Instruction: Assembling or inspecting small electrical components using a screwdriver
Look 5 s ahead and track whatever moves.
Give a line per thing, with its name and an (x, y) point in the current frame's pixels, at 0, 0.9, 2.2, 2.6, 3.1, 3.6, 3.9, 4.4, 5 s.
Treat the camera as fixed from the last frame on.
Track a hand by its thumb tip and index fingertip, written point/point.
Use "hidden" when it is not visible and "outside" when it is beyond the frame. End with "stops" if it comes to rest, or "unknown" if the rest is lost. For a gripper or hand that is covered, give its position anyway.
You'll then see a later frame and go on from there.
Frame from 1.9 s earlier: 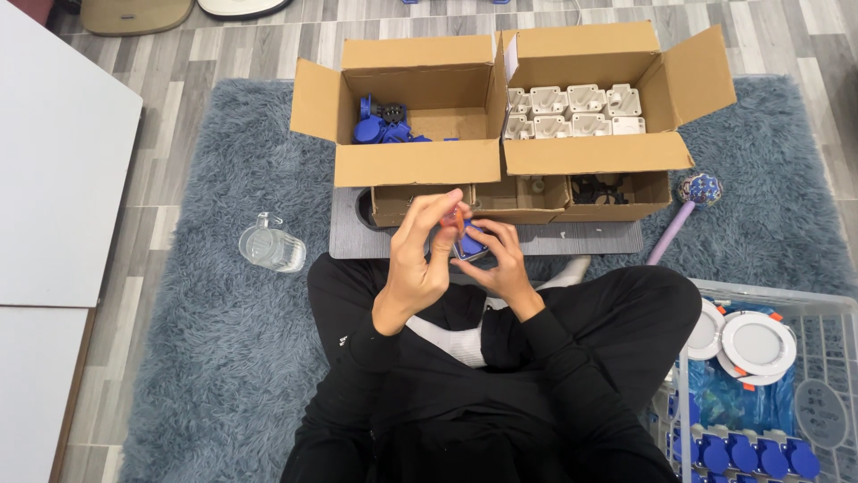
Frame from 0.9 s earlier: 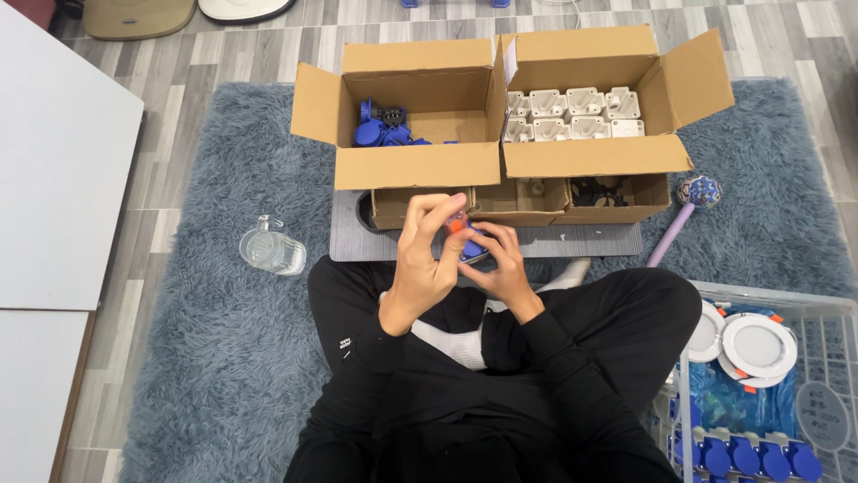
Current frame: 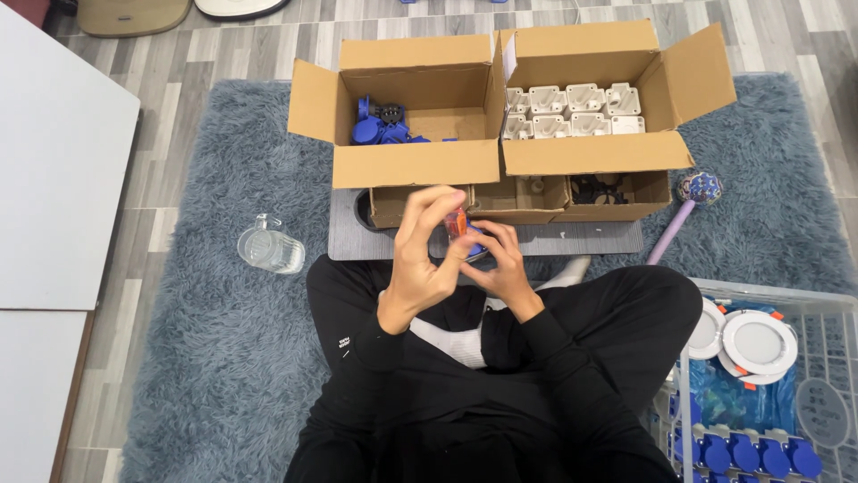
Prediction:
left hand: (475, 234)/(464, 190) (465, 230)/(464, 195) (452, 224)/(459, 188) (447, 221)/(452, 187) (450, 226)/(462, 195) (450, 227)/(463, 194) (470, 233)/(463, 197) stops

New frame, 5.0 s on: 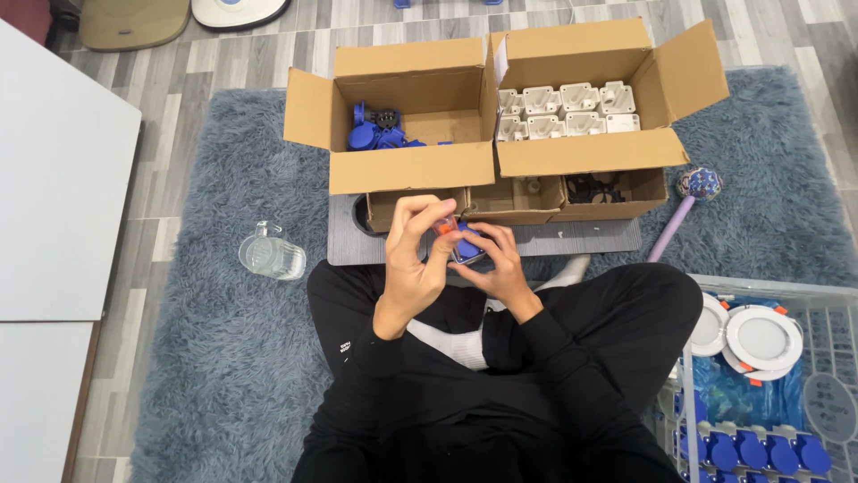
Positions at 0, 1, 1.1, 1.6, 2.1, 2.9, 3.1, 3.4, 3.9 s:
left hand: (460, 231)/(456, 198) (463, 232)/(460, 197) (449, 230)/(460, 196) (450, 228)/(462, 197) (460, 232)/(464, 199) (464, 235)/(456, 198) (448, 231)/(460, 198) (472, 237)/(456, 192) (461, 246)/(437, 196)

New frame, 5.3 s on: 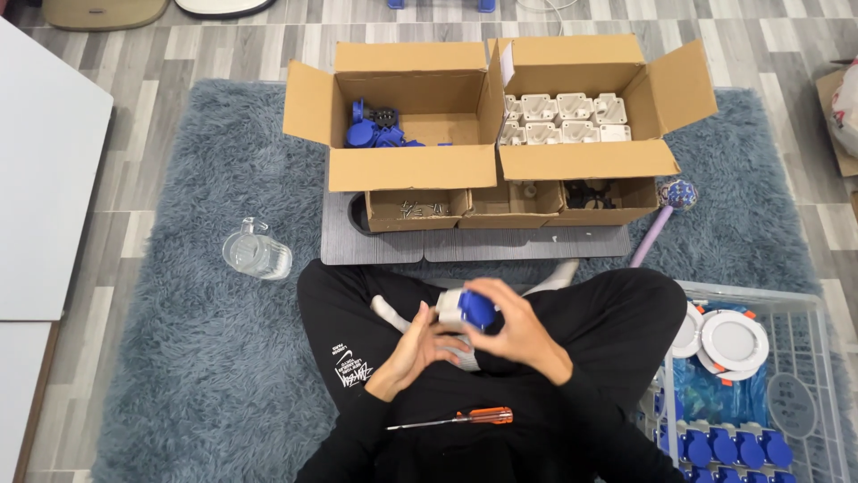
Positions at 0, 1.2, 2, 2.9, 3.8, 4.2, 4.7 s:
white socket box with blue cap: (466, 310) (474, 335) (473, 320) (479, 331) (482, 330) stops
left hand: (421, 302)/(457, 308) (459, 320)/(474, 316) (470, 347)/(468, 301) (482, 360)/(480, 314) (478, 358)/(476, 314) (472, 345)/(473, 306) (482, 359)/(479, 310)
right hand: (464, 327)/(465, 287) (478, 359)/(477, 316) (482, 342)/(482, 303) (493, 329)/(482, 311) (496, 332)/(488, 305) (487, 356)/(487, 308) (493, 348)/(490, 305)

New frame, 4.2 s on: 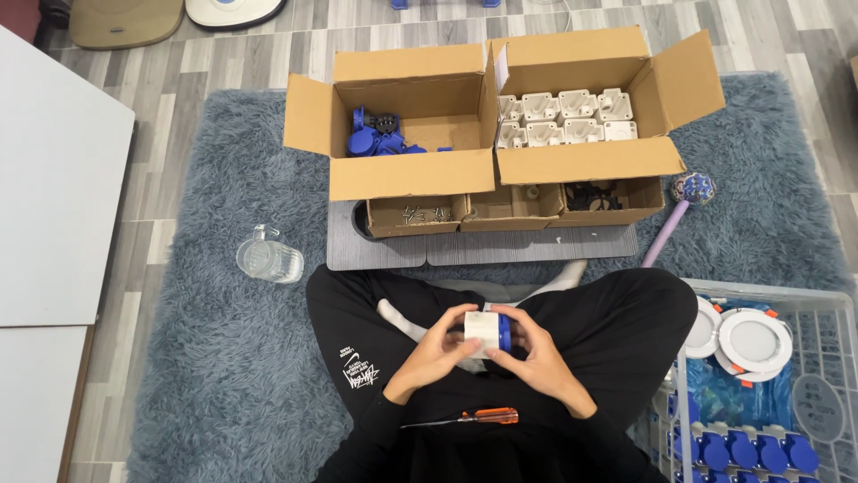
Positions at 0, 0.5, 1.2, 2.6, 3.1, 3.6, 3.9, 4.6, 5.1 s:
white socket box with blue cap: (487, 331) (490, 332) (497, 351) (735, 433) (739, 431) (743, 428) stops
clear water jug: (269, 259) (269, 259) (269, 259) (269, 259) (269, 259) (284, 265) (291, 267) stops
left hand: (475, 347)/(476, 308) (485, 361)/(482, 311) (487, 348)/(492, 325) (423, 259)/(425, 233) (329, 210)/(286, 179) (321, 278)/(263, 262) (319, 280)/(275, 264) (320, 273)/(276, 260) (314, 264)/(279, 258)
right hand: (490, 357)/(491, 309) (497, 350)/(493, 306) (500, 373)/(507, 329) (724, 429)/(739, 403) (760, 406)/(784, 389) (696, 366)/(723, 343) (678, 361)/(726, 345) stops

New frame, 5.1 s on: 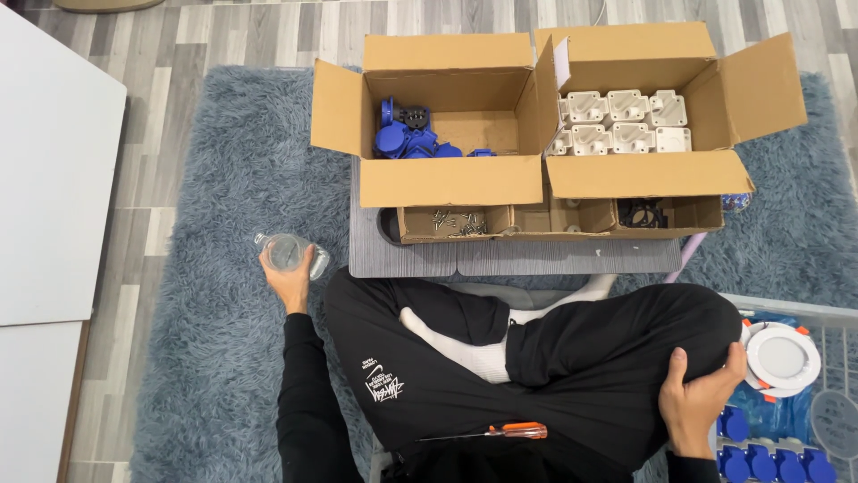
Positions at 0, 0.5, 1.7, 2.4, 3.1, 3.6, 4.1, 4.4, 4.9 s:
clear water jug: (292, 255) (292, 254) hidden (322, 252) stops
blue socket cap with black core: hidden hidden hidden (418, 99) (431, 84) (517, 218) (542, 278) (543, 265) (531, 259)
left hand: (313, 247)/(276, 242) (311, 244)/(272, 241) (431, 117)/(426, 72) (414, 135)/(396, 108) (423, 80)/(405, 76) (483, 250)/(462, 224) (531, 295)/(523, 290) (522, 280)/(523, 282) (517, 273)/(520, 274)
right hand: (678, 356)/(734, 345) (678, 352)/(733, 340) (668, 334)/(728, 324) (673, 333)/(733, 324) (671, 331)/(733, 321) (704, 275)/(722, 255) (625, 200)/(628, 202) (620, 186)/(635, 198) (628, 189)/(649, 182)

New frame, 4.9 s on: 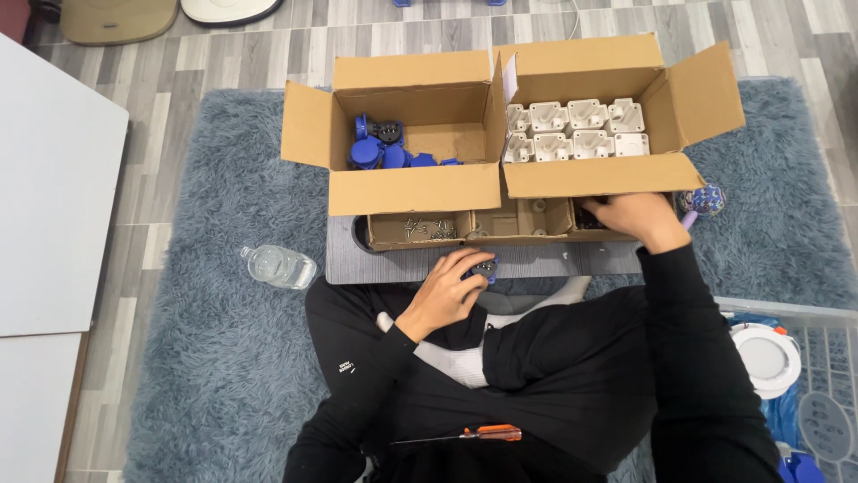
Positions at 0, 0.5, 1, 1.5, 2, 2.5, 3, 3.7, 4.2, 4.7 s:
black square gasket: hidden (599, 218) (501, 299) (489, 295) (486, 282) (482, 275) (483, 277) (483, 282) stops
left hand: (479, 286)/(481, 287) (489, 298)/(484, 288) (496, 300)/(503, 296) (475, 299)/(479, 299) (470, 285)/(474, 283) (469, 281)/(473, 280) (473, 287)/(474, 284) (472, 293)/(474, 293) (489, 301)/(470, 279) (488, 304)/(466, 272)
right hand: (580, 206)/(604, 200) (614, 227)/(612, 211) (519, 300)/(508, 303) (508, 302)/(503, 301) (502, 287)/(500, 284) (496, 284)/(492, 282) (494, 285)/(491, 281) (498, 289)/(493, 288) (502, 288)/(491, 285) (507, 294)/(492, 290)

